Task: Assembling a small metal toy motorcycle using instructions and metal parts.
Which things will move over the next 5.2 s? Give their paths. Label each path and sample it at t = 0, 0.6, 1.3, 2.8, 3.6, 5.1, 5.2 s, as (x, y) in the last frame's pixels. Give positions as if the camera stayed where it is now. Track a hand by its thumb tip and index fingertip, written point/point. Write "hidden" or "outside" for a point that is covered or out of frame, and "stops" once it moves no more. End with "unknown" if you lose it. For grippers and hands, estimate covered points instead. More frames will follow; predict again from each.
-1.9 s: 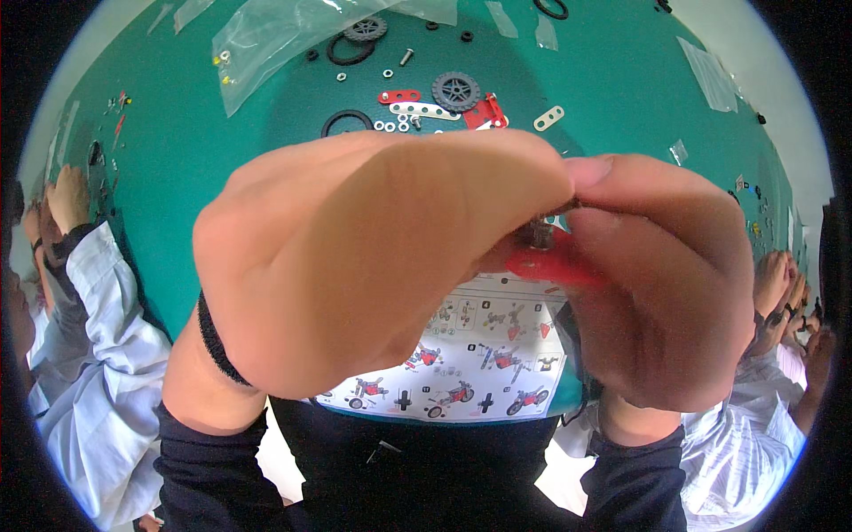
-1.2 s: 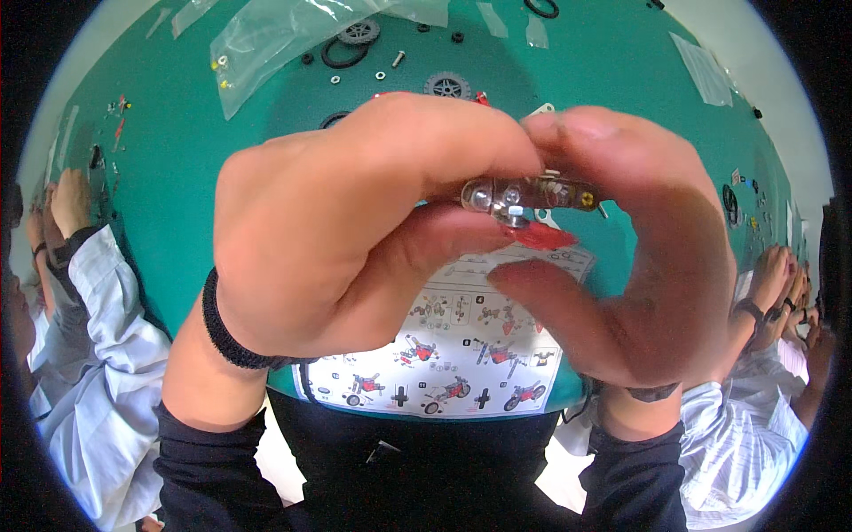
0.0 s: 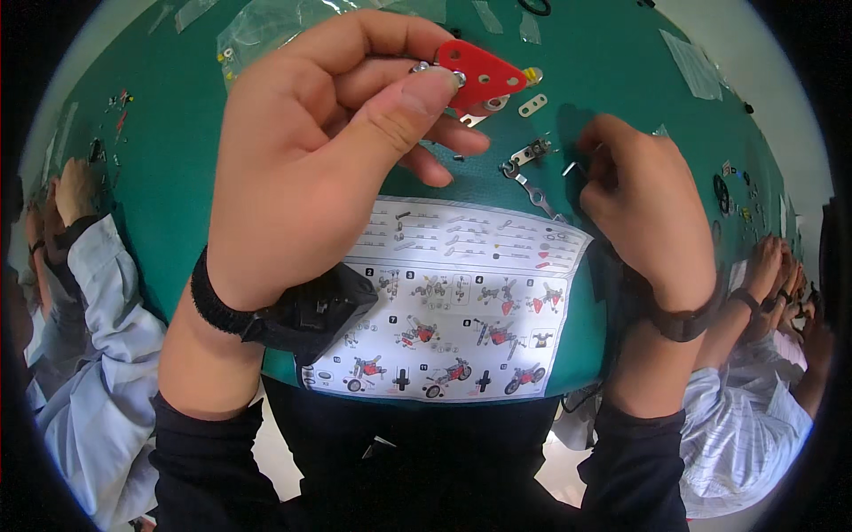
metal strip assembly with red triangular plate: (477, 77) (499, 95) (505, 92) (518, 79) (542, 96) (559, 101) (553, 100)
silver hex key: (578, 168) (538, 140) (537, 133) (538, 157) (543, 170) (544, 180) (542, 180)
left hand: (432, 73)/(445, 49) (495, 84)/(493, 71) (448, 98)/(452, 58) (390, 93)/(407, 51) (419, 130)/(438, 90) (480, 155)/(480, 108) (477, 149)/(480, 104)
right hand: (605, 180)/(593, 153) (590, 181)/(579, 143) (575, 173)/(563, 147) (556, 168)/(557, 151) (559, 191)/(555, 166) (563, 201)/(534, 180) (559, 205)/(529, 182)

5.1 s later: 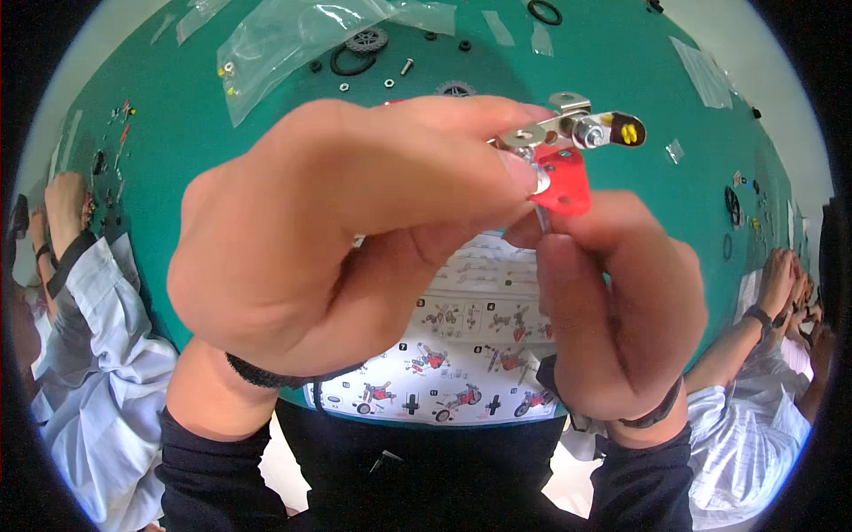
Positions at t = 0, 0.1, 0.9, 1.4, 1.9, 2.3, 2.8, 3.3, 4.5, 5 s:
metal strip assembly with red triangular plate: (562, 152) (555, 151) (580, 178) (544, 167) (548, 139) (563, 150) (557, 130) (562, 131) (558, 149) (561, 153)
silver hex key: (545, 222) (542, 222) (541, 224) (540, 226) (547, 219) (553, 214) (560, 208) hidden hidden hidden
left hand: (477, 208)/(475, 167) (473, 202)/(474, 162) (479, 230)/(503, 210) (460, 221)/(478, 201) (457, 189)/(475, 174) (460, 198)/(483, 177) (470, 187)/(482, 163) (462, 184)/(483, 161) (468, 197)/(490, 177) (468, 199)/(496, 183)
right hand: (564, 244)/(534, 224) (559, 249)/(529, 226) (567, 244)/(536, 219) (544, 229)/(529, 207) (561, 209)/(532, 178) (558, 210)/(548, 189) (552, 220)/(547, 184) (565, 198)/(531, 175) (548, 213)/(538, 186) (561, 210)/(549, 199)

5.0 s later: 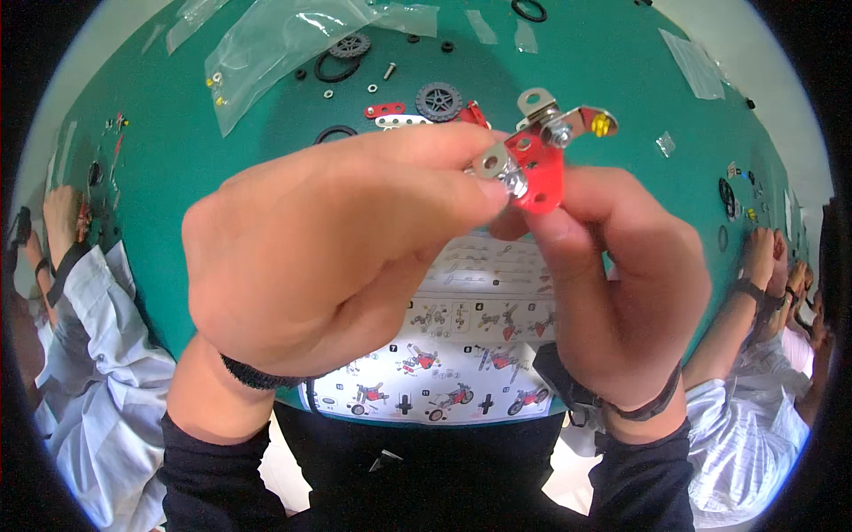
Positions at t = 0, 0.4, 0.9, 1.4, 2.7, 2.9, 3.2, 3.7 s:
metal strip assembly with red triangular plate: (537, 150) (518, 147) (534, 146) (536, 133) (545, 138) (549, 145) (540, 136) (551, 145)
silver hex key: hidden hidden hidden (532, 189) (544, 204) (542, 205) (539, 206) hidden
left hand: (440, 203)/(463, 187) (429, 195)/(444, 182) (439, 194)/(456, 180) (444, 179)/(458, 160) (446, 200)/(482, 175) (452, 212)/(496, 185) (441, 198)/(483, 174) (451, 207)/(502, 183)
right hand: (542, 210)/(529, 199) (521, 207)/(511, 185) (548, 204)/(511, 185) (530, 213)/(524, 180) (555, 213)/(542, 189) (547, 217)/(530, 197) (552, 217)/(535, 200) (554, 217)/(524, 202)

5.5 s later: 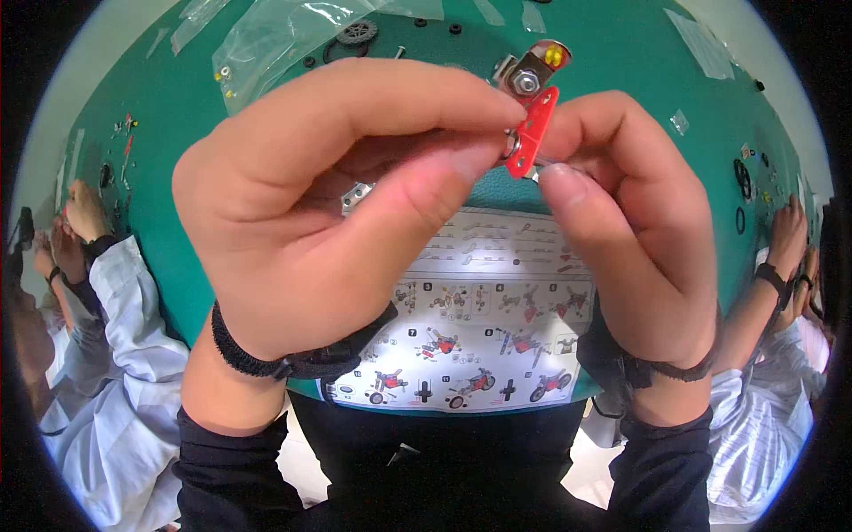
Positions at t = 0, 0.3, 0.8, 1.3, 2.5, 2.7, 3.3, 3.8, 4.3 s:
metal strip assembly with red triangular plate: (528, 112) (524, 102) (474, 135) (466, 124) (482, 206) (473, 201) (454, 160) (447, 135) (454, 101)
silver hex key: (537, 173) (555, 150) (509, 178) (503, 172) (574, 231) (570, 215) (522, 184) (506, 158) (528, 136)
left hand: (460, 151)/(475, 73) (451, 156)/(486, 109) (416, 186)/(436, 160) (434, 181)/(447, 158) (460, 225)/(447, 198) (456, 215)/(439, 193) (443, 180)/(439, 165) (418, 156)/(424, 141) (422, 107)/(427, 96)
right hand: (557, 184)/(533, 174) (567, 166)/(561, 153) (534, 185)/(530, 183) (517, 146)/(480, 185) (682, 250)/(620, 188) (610, 264)/(608, 194) (561, 203)/(577, 193) (537, 155)/(531, 201) (530, 194)/(518, 121)

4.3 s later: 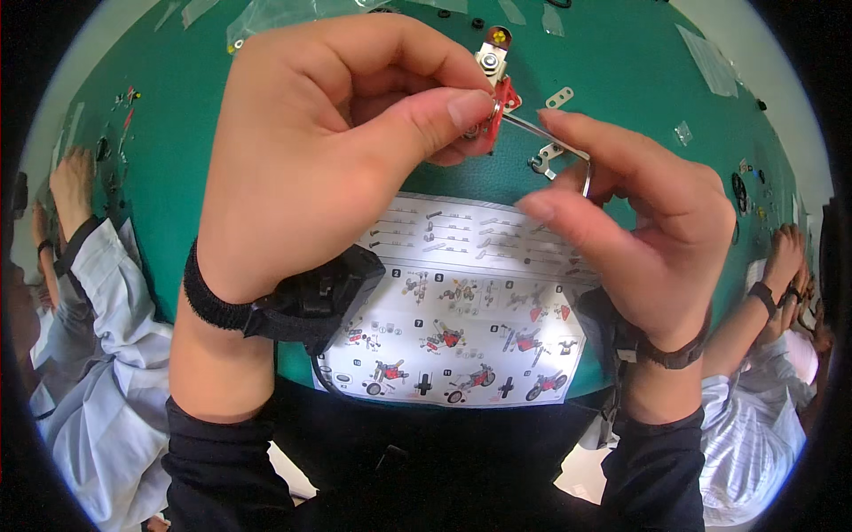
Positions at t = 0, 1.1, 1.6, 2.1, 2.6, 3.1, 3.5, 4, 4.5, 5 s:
metal strip assembly with red triangular plate: (495, 98) (540, 87) (547, 113) (568, 148) (565, 121) (589, 171) (592, 184) (542, 134) (533, 117) (542, 115)
silver hex key: (559, 140) (571, 138) (589, 147) (616, 175) (645, 184) (658, 248) (655, 252) (611, 199) (594, 167) (599, 161)
left hand: (466, 100)/(467, 90) (441, 108)/(459, 59) (483, 147)/(503, 100) (480, 175)/(499, 143) (465, 148)/(456, 104) (552, 181)/(523, 144) (556, 201)/(541, 170) (547, 184)/(511, 135) (461, 150)/(463, 125) (486, 148)/(495, 123)
right hand: (555, 193)/(551, 125) (588, 148)/(563, 131) (616, 153)/(597, 134) (637, 153)/(609, 167) (731, 140)/(597, 147) (668, 360)/(677, 195) (661, 353)/(674, 219) (632, 283)/(650, 195) (658, 181)/(627, 190) (633, 136)/(603, 184)

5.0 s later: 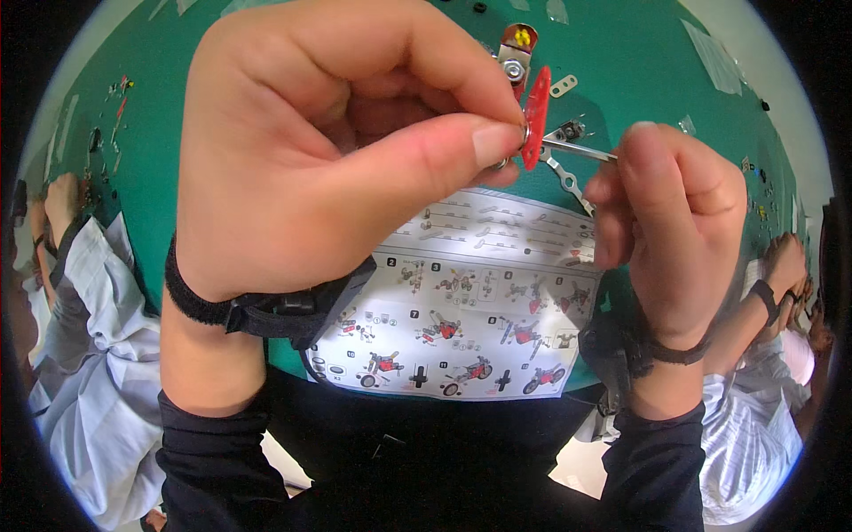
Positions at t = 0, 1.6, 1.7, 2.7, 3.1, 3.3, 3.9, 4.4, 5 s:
metal strip assembly with red triangular plate: (527, 104) (526, 136) (528, 137) (563, 174) (552, 181) (507, 154) (483, 105) (492, 97) (507, 104)
silver hex key: (588, 153) (596, 192) (595, 193) (627, 270) (632, 248) (598, 217) (544, 145) (541, 140) (548, 155)
left hand: (467, 138)/(477, 112) (457, 184)/(448, 138) (462, 181)/(450, 139) (554, 184)/(502, 160) (539, 207)/(496, 173) (500, 179)/(462, 149) (463, 135)/(461, 114) (451, 129)/(462, 108) (448, 129)/(464, 117)
right hand: (624, 127)/(593, 176) (784, 344)/(657, 228) (787, 337)/(650, 221) (713, 390)/(685, 293) (644, 309)/(664, 222) (629, 262)/(644, 207) (600, 144)/(581, 170) (574, 120)/(555, 173) (572, 134)/(545, 197)

